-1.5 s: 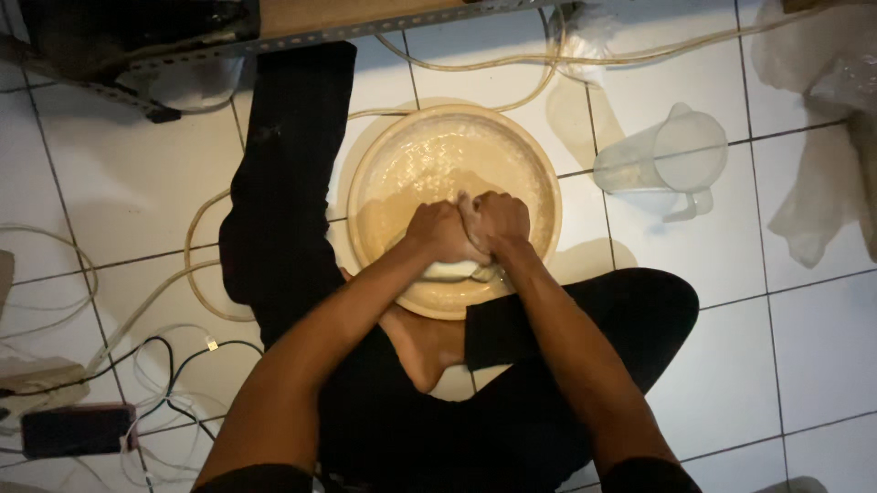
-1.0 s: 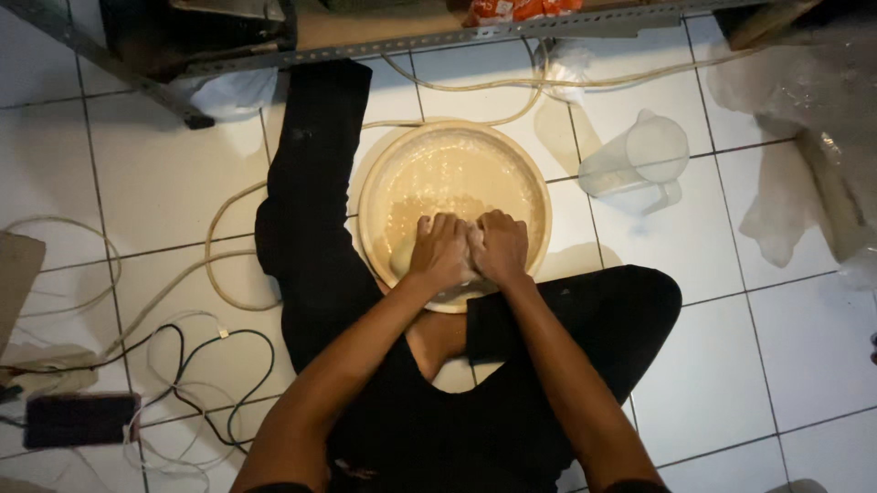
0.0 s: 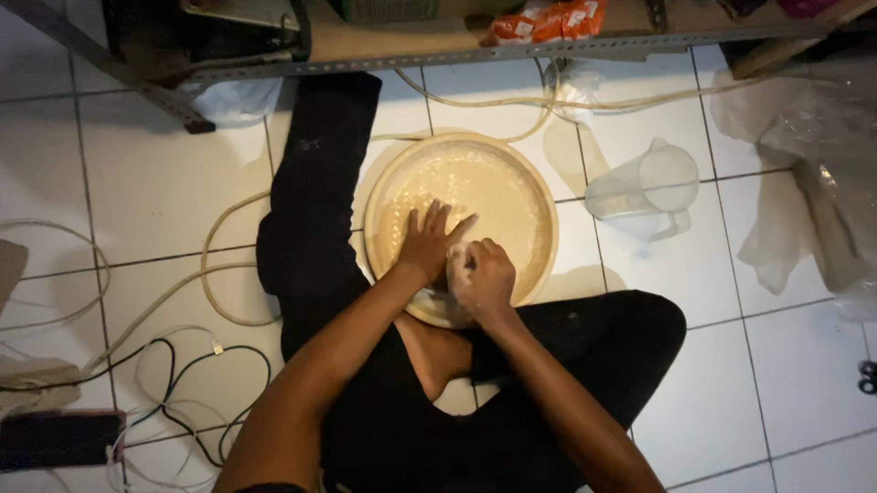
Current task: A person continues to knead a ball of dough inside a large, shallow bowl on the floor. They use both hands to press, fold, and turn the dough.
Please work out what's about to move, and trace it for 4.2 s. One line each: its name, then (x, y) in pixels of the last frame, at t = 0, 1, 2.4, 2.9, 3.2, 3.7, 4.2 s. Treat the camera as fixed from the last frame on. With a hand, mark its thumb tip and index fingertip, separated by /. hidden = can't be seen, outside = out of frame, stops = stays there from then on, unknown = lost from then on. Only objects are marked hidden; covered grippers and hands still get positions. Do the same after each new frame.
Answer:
ball of pale dough: (454, 271) (450, 259) (469, 269) (470, 294) (477, 289) (462, 275) (471, 300)
left hand: (458, 259)/(475, 221) (438, 276)/(431, 243) (505, 225)/(500, 209) (490, 268)/(479, 248) (497, 278)/(477, 269) (488, 226)/(467, 243) (468, 321)/(469, 272)
right hand: (458, 253)/(471, 266) (462, 213)/(470, 223) (497, 221)/(476, 205) (482, 288)/(481, 274) (469, 282)/(478, 276) (483, 242)/(488, 252) (488, 300)/(488, 267)

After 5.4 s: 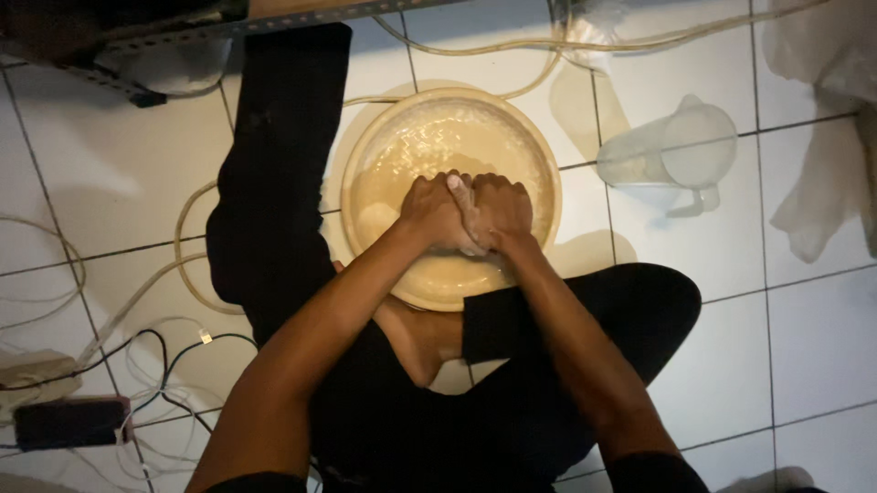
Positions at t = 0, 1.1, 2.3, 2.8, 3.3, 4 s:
ball of pale dough: (460, 230) (474, 233) (453, 235) (459, 224) (454, 241) (456, 257)
left hand: (487, 241)/(470, 200) (481, 261)/(465, 201) (467, 283)/(456, 194) (475, 233)/(461, 185) (470, 254)/(457, 202) (470, 289)/(467, 202)
right hand: (448, 186)/(475, 199) (510, 264)/(502, 196) (438, 224)/(462, 178) (467, 174)/(479, 177) (472, 187)/(483, 196) (468, 227)/(479, 215)

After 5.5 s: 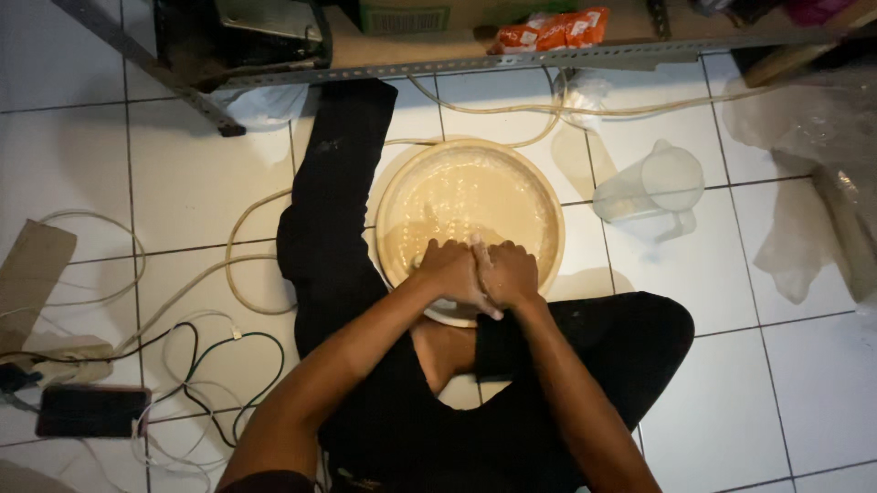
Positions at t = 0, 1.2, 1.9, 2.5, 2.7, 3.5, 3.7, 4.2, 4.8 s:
ball of pale dough: (467, 279) (474, 267) (470, 264) (481, 267) (487, 265) (480, 271) (478, 269) (469, 260) (459, 264)
left hand: (501, 325)/(476, 271) (482, 289)/(470, 239) (444, 283)/(439, 257) (522, 240)/(498, 207) (529, 240)/(509, 189) (511, 232)/(488, 237) (508, 225)/(484, 232) (502, 209)/(483, 216) (474, 201)/(482, 214)
right hand: (479, 260)/(487, 264) (498, 230)/(506, 220) (467, 266)/(464, 229) (507, 201)/(468, 213) (513, 206)/(487, 201) (496, 305)/(517, 234) (497, 301)/(519, 237) (494, 275)/(508, 244) (449, 233)/(481, 200)

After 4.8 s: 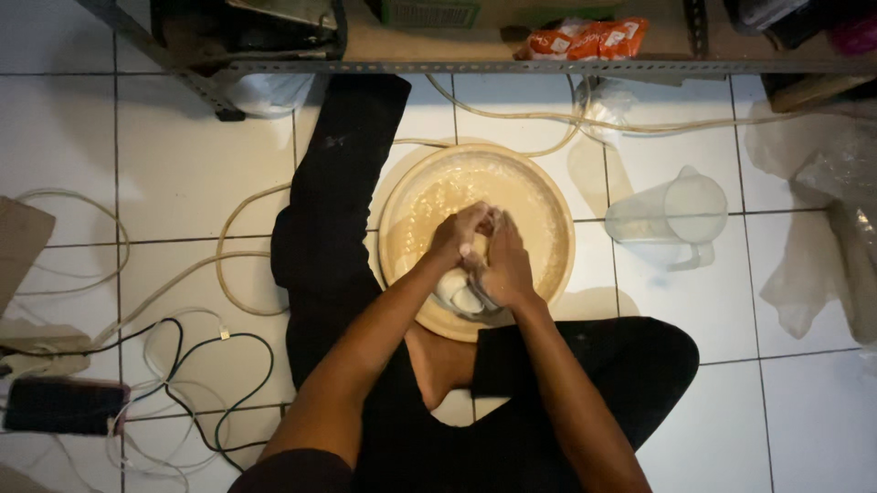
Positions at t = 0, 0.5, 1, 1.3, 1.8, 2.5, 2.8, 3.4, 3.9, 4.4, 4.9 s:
ball of pale dough: (466, 277) (473, 273) (474, 295) (466, 292) (505, 270) (507, 269) (513, 258) (502, 267) (498, 273) (491, 255) (498, 255)
left hand: (486, 210)/(492, 223) (495, 206)/(495, 208) (502, 250)/(485, 254) (471, 292)/(463, 255) (495, 297)/(489, 249) (537, 281)/(513, 249) (546, 251)/(525, 225) (538, 289)/(528, 232) (503, 299)/(514, 236) (533, 272)/(509, 215) (523, 274)/(517, 210)
right hand: (460, 246)/(495, 212) (489, 230)/(491, 241) (495, 245)/(501, 245) (487, 280)/(491, 263) (502, 296)/(522, 239) (507, 219)/(511, 246) (517, 208)/(515, 238) (535, 223)/(520, 239) (497, 260)/(516, 236) (512, 215)/(514, 221) (527, 220)/(535, 213)

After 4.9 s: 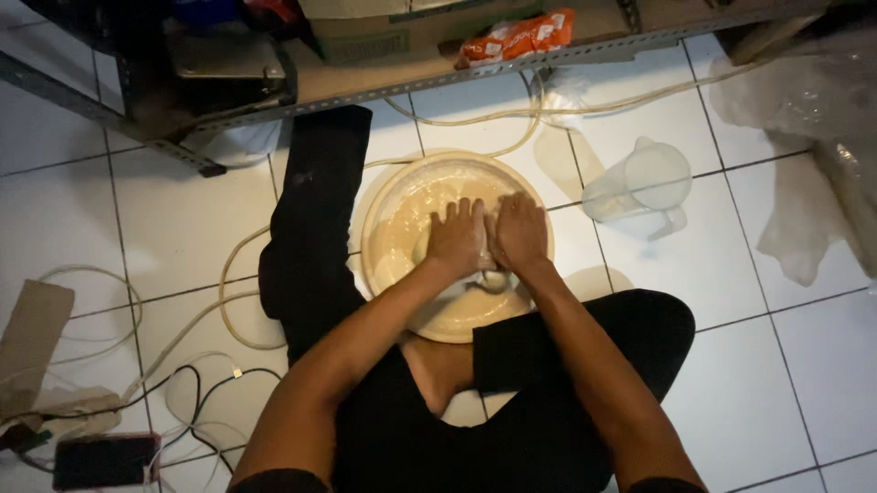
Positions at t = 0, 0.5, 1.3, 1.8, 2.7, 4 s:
left hand: (497, 267)/(481, 207) (482, 257)/(483, 201) (488, 262)/(475, 221) (480, 294)/(474, 233) (500, 263)/(477, 232) (466, 256)/(454, 223)
right hand: (495, 215)/(504, 207) (476, 230)/(496, 202) (484, 216)/(495, 220) (487, 241)/(505, 229) (486, 215)/(491, 230) (488, 282)/(486, 246)

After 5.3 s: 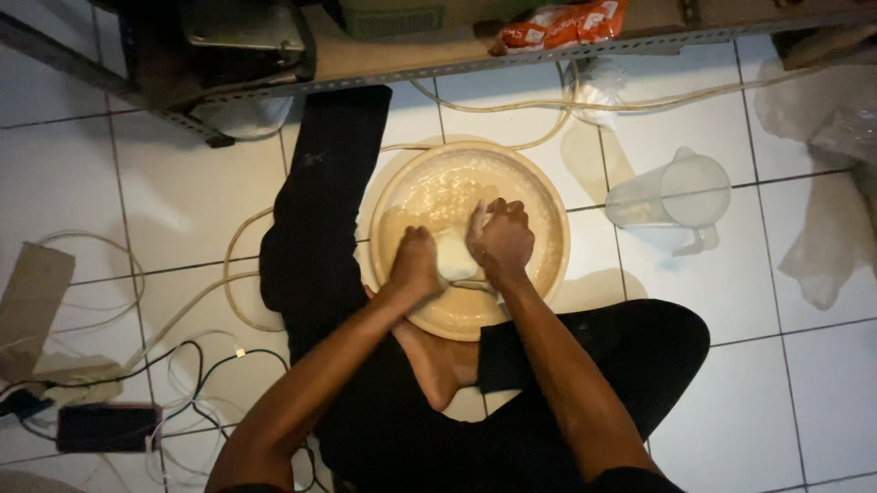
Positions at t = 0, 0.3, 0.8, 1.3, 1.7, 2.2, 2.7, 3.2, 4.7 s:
ball of pale dough: (456, 255) (488, 258) (501, 267) (492, 269) (494, 282) (479, 273) (483, 269) (492, 275) (469, 264)
left hand: (446, 288)/(422, 241) (516, 276)/(478, 235) (542, 239)/(516, 180) (531, 217)/(511, 197) (511, 255)/(507, 237) (509, 232)/(494, 233) (508, 209)/(502, 224) (516, 240)/(505, 226) (483, 200)/(496, 206)
right hand: (479, 205)/(489, 218) (500, 203)/(502, 199) (509, 193)/(495, 209) (511, 206)/(490, 214) (506, 250)/(510, 225) (497, 250)/(502, 243) (516, 222)/(505, 235) (498, 309)/(532, 248) (475, 219)/(491, 210)

